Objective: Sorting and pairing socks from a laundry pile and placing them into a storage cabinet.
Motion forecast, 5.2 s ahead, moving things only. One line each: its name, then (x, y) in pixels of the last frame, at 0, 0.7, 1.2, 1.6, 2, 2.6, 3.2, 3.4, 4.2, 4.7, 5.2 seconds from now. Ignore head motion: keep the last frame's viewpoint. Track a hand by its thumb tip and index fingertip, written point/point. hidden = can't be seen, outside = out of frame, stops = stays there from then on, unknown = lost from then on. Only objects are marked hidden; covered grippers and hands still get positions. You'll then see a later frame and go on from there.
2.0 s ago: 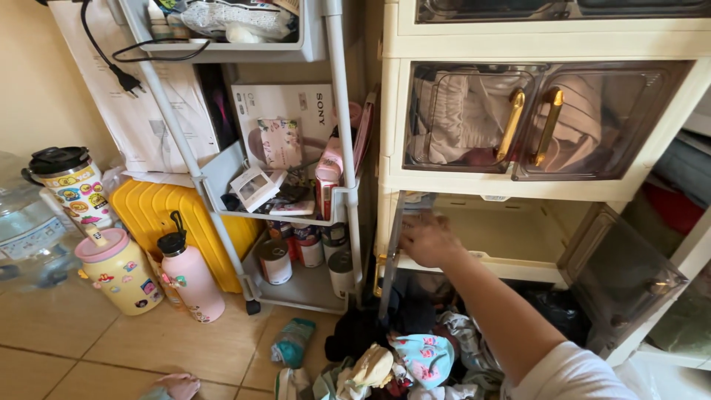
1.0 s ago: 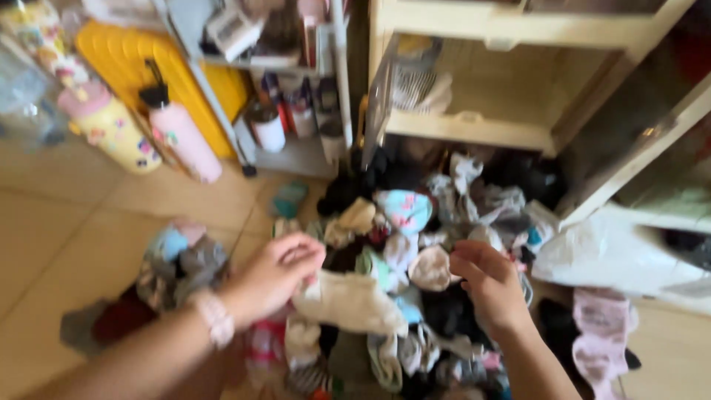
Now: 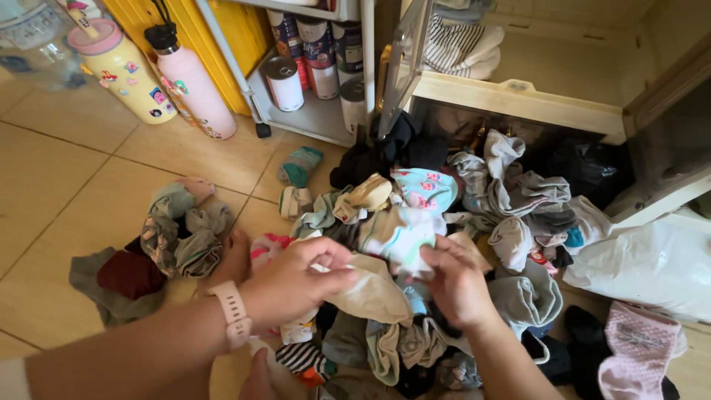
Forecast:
white and mint green socks: (402, 236) (371, 268) (369, 276) (345, 268) (364, 272) (388, 284) (378, 315) (376, 314) (379, 349) (378, 331) (383, 307)
left hand: (354, 275)/(349, 267) (368, 250)/(380, 245) (361, 246)/(372, 240) (326, 248)/(331, 234) (334, 256)/(342, 233) (372, 257)/(385, 245) (365, 271)/(368, 288) (363, 266)/(367, 280) (381, 307)/(370, 297) (368, 288)/(370, 252) (371, 255)/(387, 263)
right hand: (428, 248)/(412, 235) (406, 290)/(417, 222) (397, 280)/(395, 274) (640, 218)/(640, 213) outside (678, 217)/(689, 221) (386, 314)/(399, 271) (388, 312)/(407, 285) (386, 326)/(389, 279) (408, 286)/(400, 277) (414, 281)/(396, 248)

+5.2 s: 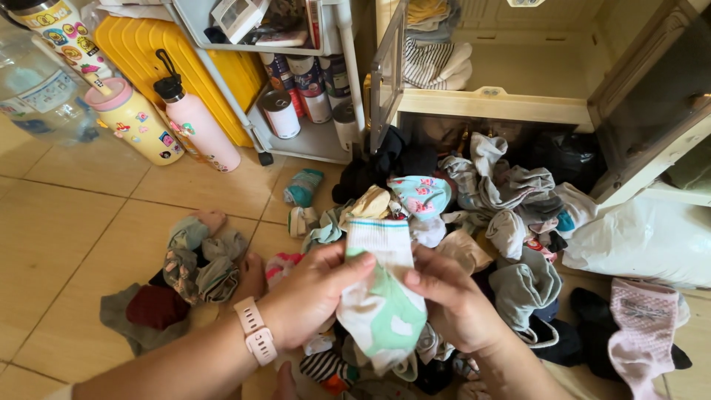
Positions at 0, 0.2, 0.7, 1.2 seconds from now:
white and mint green socks: (380, 294) (370, 286) (351, 271) (369, 285)
left hand: (368, 258)/(384, 265) (349, 241)/(365, 242) (318, 221)/(329, 218) (344, 240)/(356, 232)
right hand: (408, 276)/(391, 250) (392, 297)/(372, 291) (388, 298)/(411, 301) (387, 343)/(373, 292)

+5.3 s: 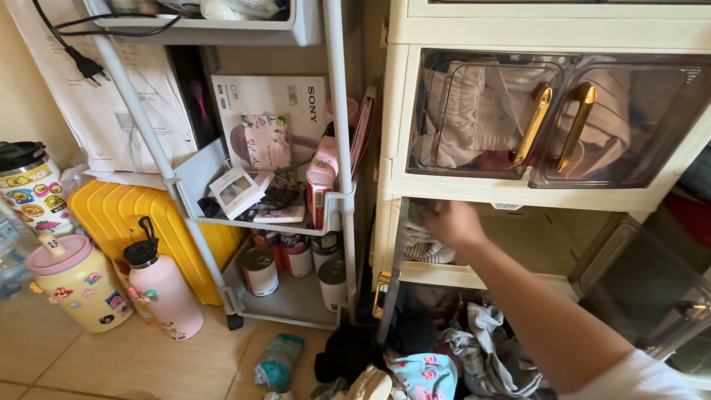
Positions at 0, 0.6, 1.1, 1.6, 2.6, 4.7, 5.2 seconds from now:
light blue socks with pink print: (423, 376) (423, 376) (423, 376) (432, 376) outside hidden hidden
right hand: (418, 210)/(432, 207) (413, 262)/(410, 256) (436, 311)/(439, 260) (443, 390)/(447, 374) outside (454, 211)/(454, 203) (448, 223)/(438, 217)

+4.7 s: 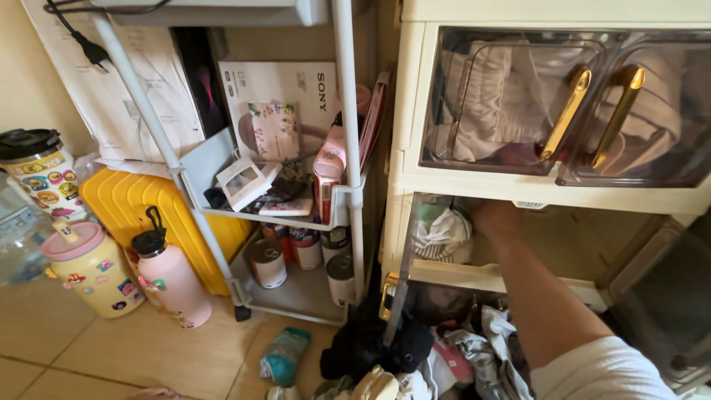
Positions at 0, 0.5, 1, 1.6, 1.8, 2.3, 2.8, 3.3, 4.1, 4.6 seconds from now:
right hand: (467, 214)/(468, 205) (460, 226)/(449, 220) (522, 276)/(520, 253) outside outside outside outside outside outside outside

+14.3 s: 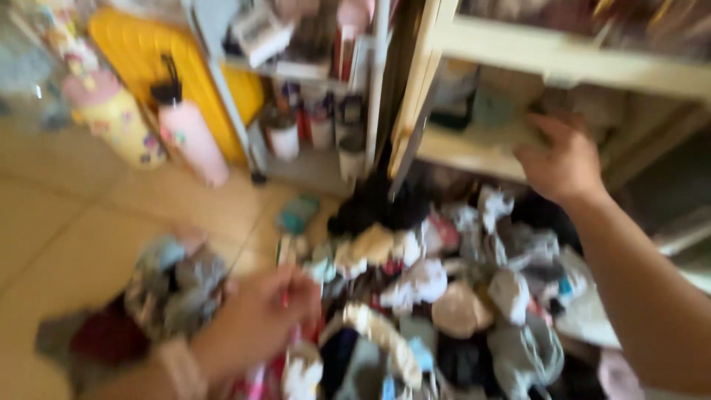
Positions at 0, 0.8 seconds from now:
left hand: (313, 290)/(316, 292) (336, 296)/(338, 296)
right hand: (515, 155)/(528, 121) (367, 349)/(367, 313)

